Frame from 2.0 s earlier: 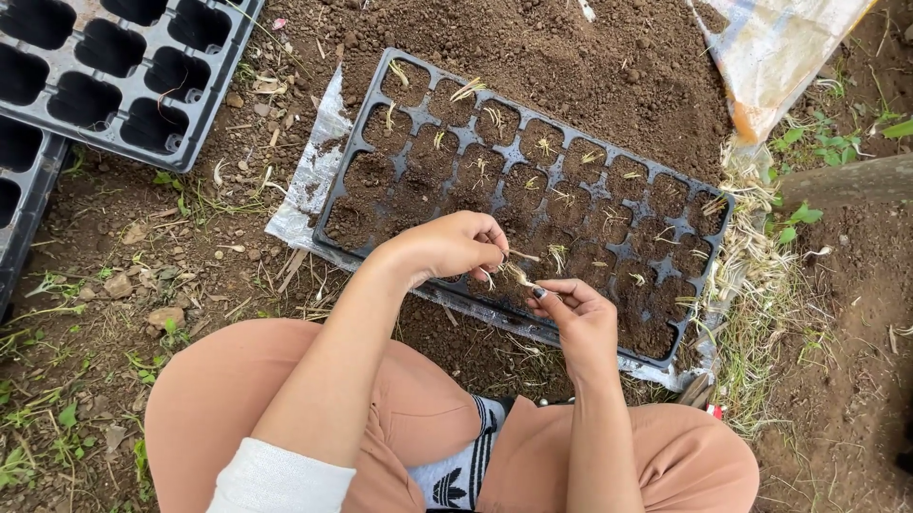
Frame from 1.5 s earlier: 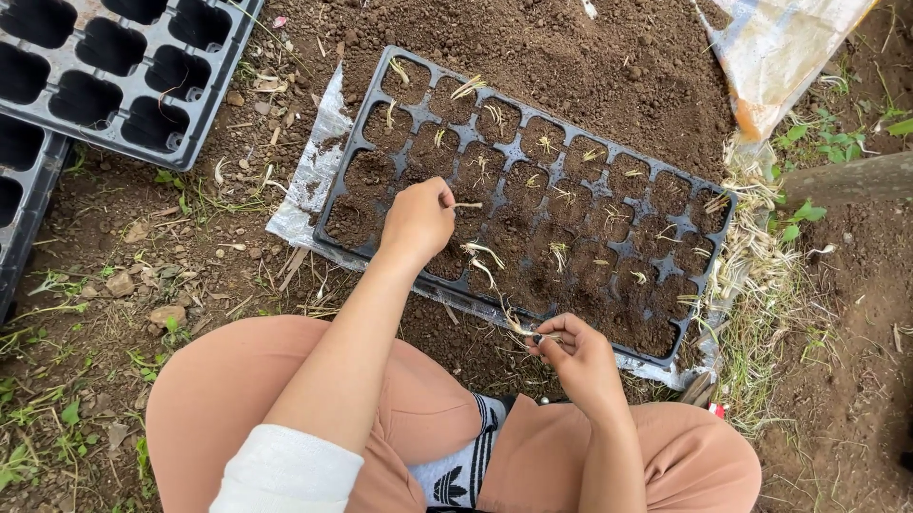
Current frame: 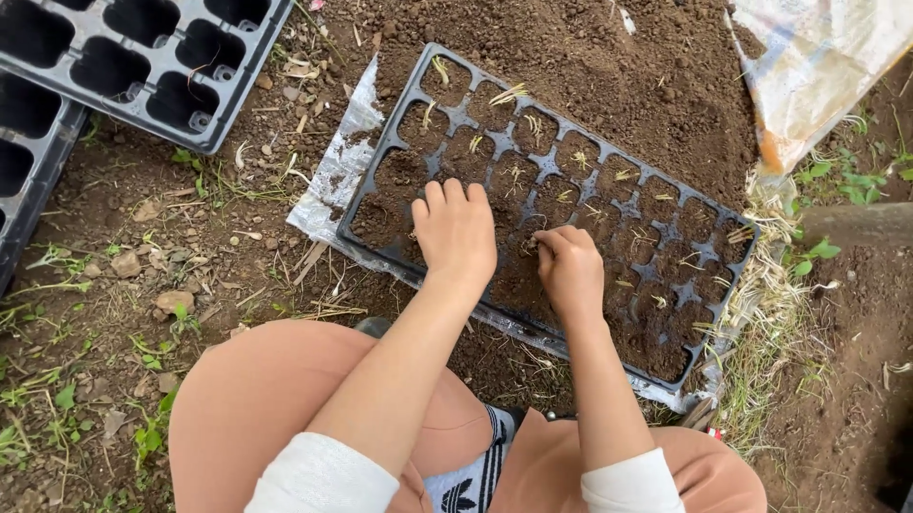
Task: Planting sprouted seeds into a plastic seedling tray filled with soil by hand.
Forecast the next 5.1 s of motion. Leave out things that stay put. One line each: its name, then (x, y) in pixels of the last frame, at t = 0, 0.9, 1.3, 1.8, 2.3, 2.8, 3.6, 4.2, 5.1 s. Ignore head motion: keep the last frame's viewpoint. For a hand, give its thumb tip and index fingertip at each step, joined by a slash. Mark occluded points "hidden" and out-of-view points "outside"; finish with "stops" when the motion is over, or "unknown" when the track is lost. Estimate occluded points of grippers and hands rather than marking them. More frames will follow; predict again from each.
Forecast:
left hand: (465, 220)/(469, 200) (499, 258)/(511, 227) (513, 287)/(524, 239) (526, 282)/(537, 212) (524, 287)/(541, 225) (523, 296)/(535, 232) (340, 204)/(352, 188) (401, 200)/(406, 197) (418, 200)/(426, 194)
right hand: (546, 244)/(539, 238) (573, 262)/(571, 239) (520, 268)/(546, 256) (534, 255)/(561, 230) (528, 258)/(551, 231) (534, 262)/(554, 239) (478, 252)/(471, 230) (507, 233)/(505, 225) (495, 226)/(490, 226)

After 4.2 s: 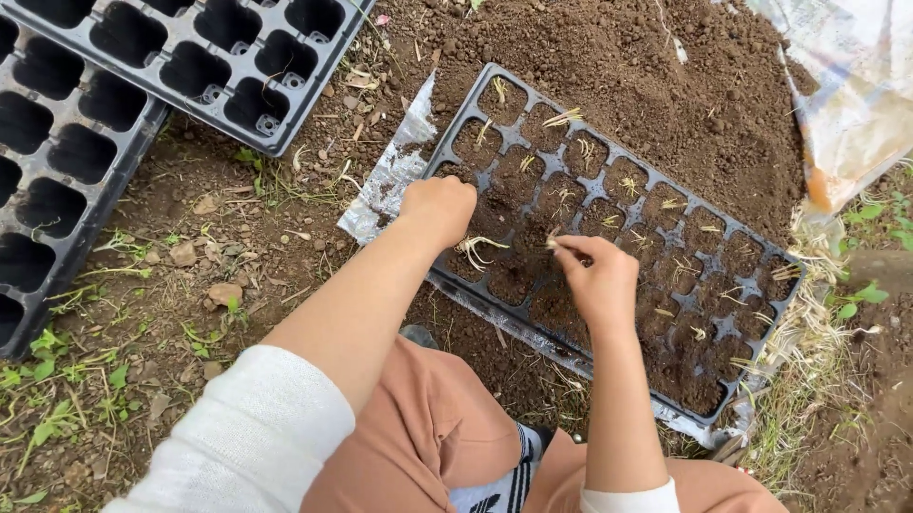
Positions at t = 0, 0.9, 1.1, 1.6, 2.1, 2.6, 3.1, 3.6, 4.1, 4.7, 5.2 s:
pale sprouted seed with long roots: (475, 249) (475, 249) (475, 249) hidden hidden hidden (469, 247) (464, 239) (490, 238) (504, 221) hidden
left hand: (453, 212)/(457, 210) (470, 213)/(477, 208) (484, 217)/(492, 210) (519, 278)/(537, 207) (524, 300)/(538, 228) (516, 281)/(527, 200) (407, 165)/(394, 133) (419, 165)/(413, 139) (472, 229)/(483, 229) (430, 206)/(430, 217) (429, 188)/(427, 204)
right hand: (555, 253)/(554, 245) (539, 243)/(534, 243) (534, 247)/(531, 245) (541, 275)/(571, 255) (539, 259)/(574, 240) (540, 253)/(568, 223) (478, 269)/(482, 249) (476, 257)/(478, 242) (499, 245)/(503, 224) (519, 228)/(508, 214) (505, 214)/(493, 211)

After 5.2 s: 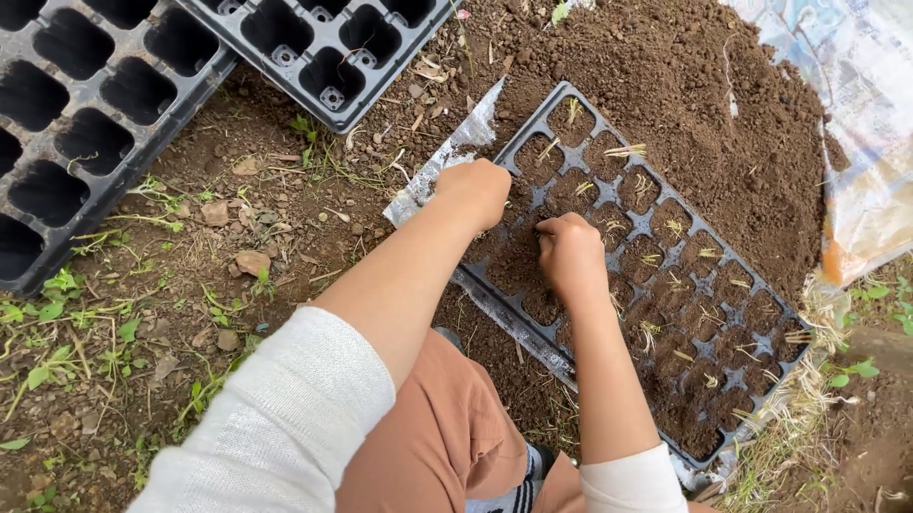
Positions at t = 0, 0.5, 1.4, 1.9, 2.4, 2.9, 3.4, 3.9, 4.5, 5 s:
pale sprouted seed: hidden hidden hidden hidden hidden hidden (486, 220) (489, 214) (518, 195) (502, 191)
left hand: (486, 195)/(481, 210) (492, 196)/(491, 211) (520, 254)/(537, 215) (522, 260)/(539, 216) (528, 280)/(549, 215) (487, 288)/(527, 219) (465, 207)/(474, 176) (456, 177)/(451, 176) (458, 182)/(461, 189) (464, 175)/(468, 182)
right hand: (551, 234)/(540, 228) (550, 229)/(548, 223) (533, 256)/(565, 230) (544, 250)/(566, 214) (536, 259)/(564, 216) (510, 284)/(531, 256) (518, 267)/(532, 235) (485, 235)/(480, 226) (522, 199)/(515, 192) (513, 196)/(509, 193)

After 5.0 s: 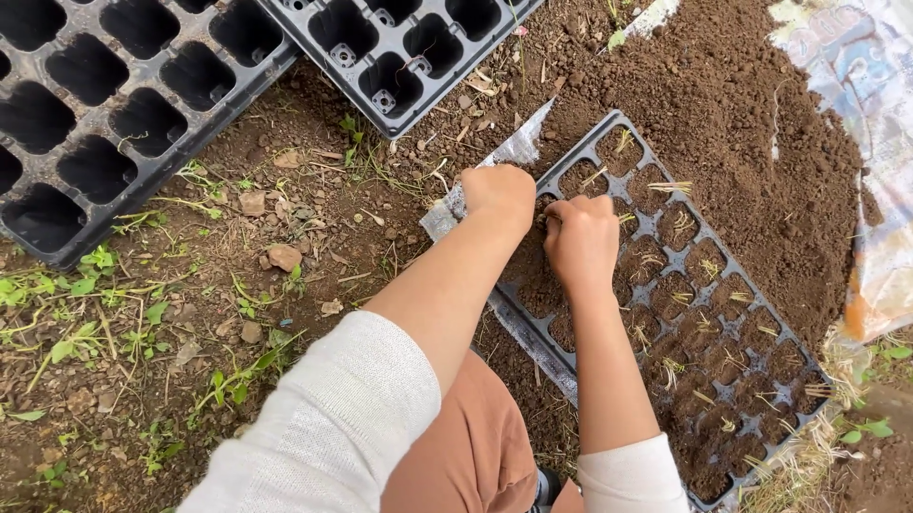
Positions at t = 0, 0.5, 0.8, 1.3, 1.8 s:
left hand: (510, 195)/(511, 202) (510, 193)/(510, 201) (511, 191)/(503, 182) (526, 214)/(500, 234) (547, 202)/(502, 219)
right hand: (554, 220)/(551, 218) (544, 212)/(543, 220) (568, 224)/(572, 209) (539, 246)/(572, 208) (537, 246)/(575, 203)

